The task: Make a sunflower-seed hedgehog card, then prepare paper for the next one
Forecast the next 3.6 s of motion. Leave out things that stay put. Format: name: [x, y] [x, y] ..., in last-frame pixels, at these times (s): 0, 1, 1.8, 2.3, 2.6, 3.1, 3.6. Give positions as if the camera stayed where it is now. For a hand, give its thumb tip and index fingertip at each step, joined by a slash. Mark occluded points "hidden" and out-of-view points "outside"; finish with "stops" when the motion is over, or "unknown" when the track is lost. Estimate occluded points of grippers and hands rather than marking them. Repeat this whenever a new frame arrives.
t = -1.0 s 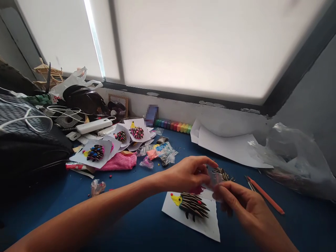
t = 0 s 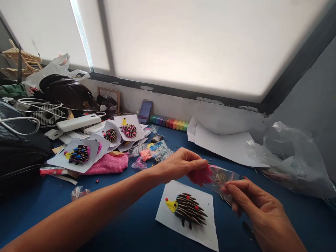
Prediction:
small bag of magenta clay: [213, 176] [213, 172] [218, 173] [216, 176] [220, 187] [218, 182] [220, 182]
left hand: [216, 162]/[210, 178] [216, 164]/[204, 168] [234, 194]/[224, 191] [218, 175]/[213, 179] [237, 180]/[217, 178] [221, 185]/[219, 184] [230, 194]/[222, 194]
right hand: [227, 185]/[224, 191] [231, 180]/[217, 183] [221, 185]/[224, 189] [223, 183]/[223, 195] [221, 182]/[223, 194] [218, 188]/[220, 187] [222, 186]/[229, 190]

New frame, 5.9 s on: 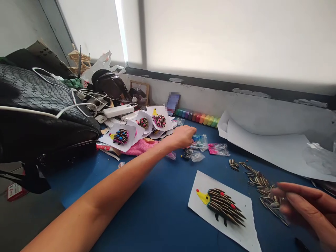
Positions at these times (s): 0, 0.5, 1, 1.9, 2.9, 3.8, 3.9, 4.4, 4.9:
small bag of salmon-pink clay: hidden [191, 137] [207, 148] [234, 150] [257, 180] [254, 187] [257, 186] [266, 188] [266, 187]
left hand: [190, 141]/[193, 134] [193, 138]/[190, 134] [202, 148]/[204, 147] [225, 149]/[224, 149] [256, 177]/[251, 176] [263, 183]/[258, 185] [262, 182]/[263, 186] [264, 183]/[260, 184] [270, 191]/[258, 189]

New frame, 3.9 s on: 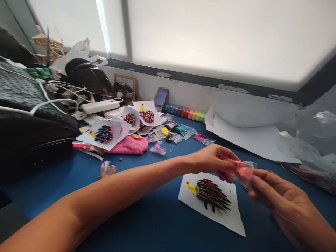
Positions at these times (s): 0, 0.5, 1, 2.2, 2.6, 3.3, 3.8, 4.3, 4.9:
small bag of salmon-pink clay: [242, 170] [242, 170] [241, 170] [243, 173] [241, 173] [238, 167] [196, 143] [197, 145] [198, 145]
small salmon-pink clay ball: hidden hidden hidden hidden hidden hidden [239, 186] [231, 178] [234, 176]
left hand: [245, 168]/[245, 171] [246, 168]/[243, 170] [252, 174]/[242, 174] [264, 181]/[250, 181] [261, 179]/[245, 178] [241, 172]/[240, 169] [197, 144]/[195, 146] [197, 144]/[194, 148] [196, 145]/[193, 149]
right hand: [245, 174]/[241, 177] [246, 177]/[253, 184] [249, 180]/[246, 170] [251, 180]/[248, 177] [248, 179]/[244, 177] [251, 180]/[253, 188] [244, 183]/[238, 184] [242, 178]/[228, 180] [248, 173]/[245, 198]

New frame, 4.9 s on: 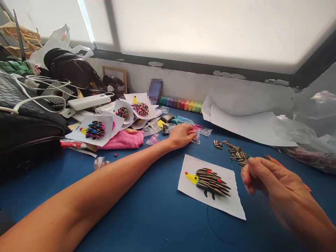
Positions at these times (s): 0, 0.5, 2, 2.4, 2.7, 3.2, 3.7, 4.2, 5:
small salmon-pink clay ball: [233, 162] [235, 161] hidden hidden [236, 159] hidden hidden hidden [214, 179]
right hand: [248, 157]/[245, 182] [241, 159]/[232, 161] [244, 156]/[244, 164] [247, 157]/[244, 158] [243, 160]/[237, 156] [245, 156]/[241, 165] [238, 162]/[238, 170] [231, 167]/[231, 173] [220, 181]/[214, 176]

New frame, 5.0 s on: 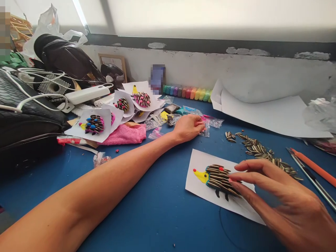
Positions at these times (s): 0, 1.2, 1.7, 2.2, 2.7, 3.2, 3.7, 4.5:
small bag of salmon-pink clay: [204, 127] [204, 127] [204, 127] [204, 127] [204, 127] [204, 127] [203, 127] [254, 154]
small salmon-pink clay ball: [230, 180] [225, 178] [225, 178] [228, 181] [225, 180] stops
left hand: [202, 126]/[200, 131] [202, 125]/[198, 131] [202, 125]/[198, 130] [202, 126]/[198, 131] [202, 125]/[197, 130] [202, 126]/[197, 130] [202, 125]/[200, 129] [268, 154]/[261, 158]
right hand: [238, 183]/[230, 177] [234, 179]/[228, 176] [241, 184]/[229, 180] [245, 184]/[232, 182] [240, 183]/[228, 178] [237, 184]/[225, 181] [248, 177]/[239, 170] [268, 160]/[267, 168]

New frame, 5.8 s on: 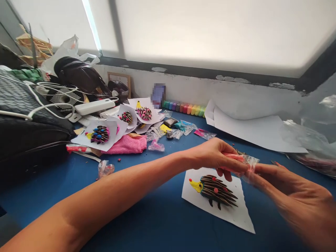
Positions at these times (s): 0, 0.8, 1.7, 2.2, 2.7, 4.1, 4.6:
small bag of salmon-pink clay: [243, 164] [216, 142] [198, 141] [199, 141] [199, 142] [196, 137] [196, 137]
small salmon-pink clay ball: hidden hidden hidden [241, 181] [241, 187] hidden [233, 198]
left hand: [263, 178]/[241, 172] [220, 147]/[219, 144] [198, 141]/[195, 138] [197, 140]/[200, 137] [196, 140]/[199, 139] [230, 174]/[241, 148] [215, 220]/[225, 166]

